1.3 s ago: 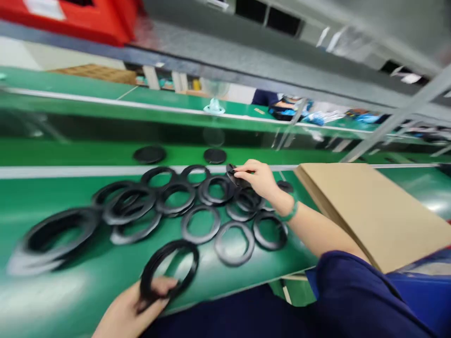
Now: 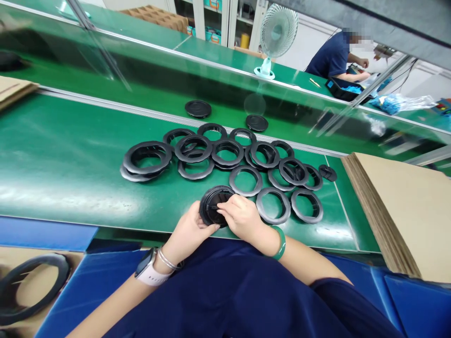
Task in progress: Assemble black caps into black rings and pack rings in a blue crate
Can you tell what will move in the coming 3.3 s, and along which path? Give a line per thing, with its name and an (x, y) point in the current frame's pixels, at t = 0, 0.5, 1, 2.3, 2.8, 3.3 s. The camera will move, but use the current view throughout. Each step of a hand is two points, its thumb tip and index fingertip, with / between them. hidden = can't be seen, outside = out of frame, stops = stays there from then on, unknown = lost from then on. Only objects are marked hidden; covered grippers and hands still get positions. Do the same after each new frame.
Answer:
black round cap: (219, 207) (219, 206) (219, 207) (219, 208) (217, 209) (214, 215)
left hand: (221, 224)/(211, 211) (220, 225)/(209, 212) (221, 224)/(210, 211) (219, 225)/(211, 209) (218, 227)/(208, 209) (209, 221)/(206, 205)
right hand: (221, 208)/(218, 207) (221, 209)/(220, 210) (221, 208)/(218, 208) (221, 211)/(217, 206) (228, 202)/(228, 185) (221, 204)/(226, 202)

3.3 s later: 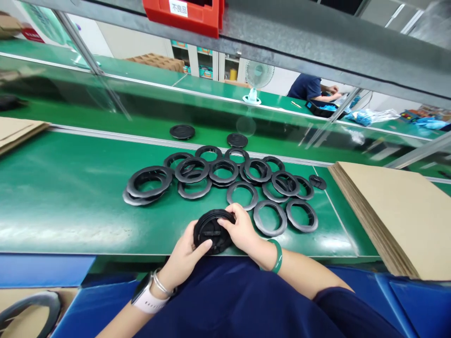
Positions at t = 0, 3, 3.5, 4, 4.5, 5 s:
black plastic ring: (214, 232) (270, 146) stops
black round cap: (214, 232) (270, 145) stops
black plastic ring: (242, 196) hidden (221, 222) (222, 223) stops
black round cap: (318, 182) (326, 177) (225, 221) (224, 221) stops
right hand: (220, 221)/(225, 218) (326, 176)/(326, 177) (227, 221)/(225, 220) (223, 224)/(222, 223) (222, 224)/(222, 224) (223, 225)/(221, 217)

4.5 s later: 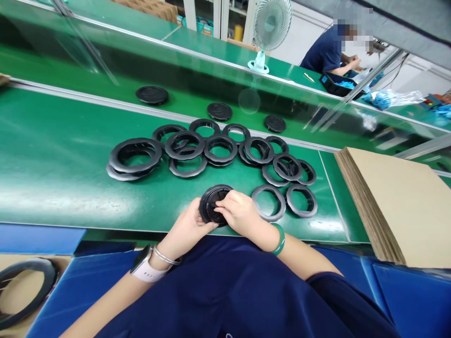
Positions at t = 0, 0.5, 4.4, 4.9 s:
black plastic ring: (216, 206) (218, 206) hidden (305, 131)
black round cap: (218, 206) (218, 206) hidden (305, 130)

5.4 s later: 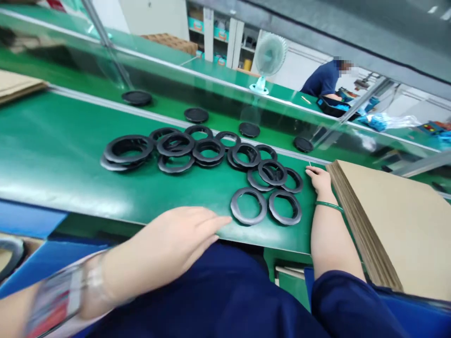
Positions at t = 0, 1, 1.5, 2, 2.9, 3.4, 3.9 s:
black plastic ring: (209, 149) (209, 149) (209, 149) (209, 149) (223, 175) (215, 180) (215, 180)
left hand: (218, 232)/(233, 220) (241, 224)/(255, 215) unknown
right hand: (306, 171)/(307, 168) (298, 171)/(299, 168) (292, 162)/(292, 158) (291, 163)/(292, 158) (292, 166)/(292, 161) (289, 161)/(289, 157) (289, 159)/(289, 156)

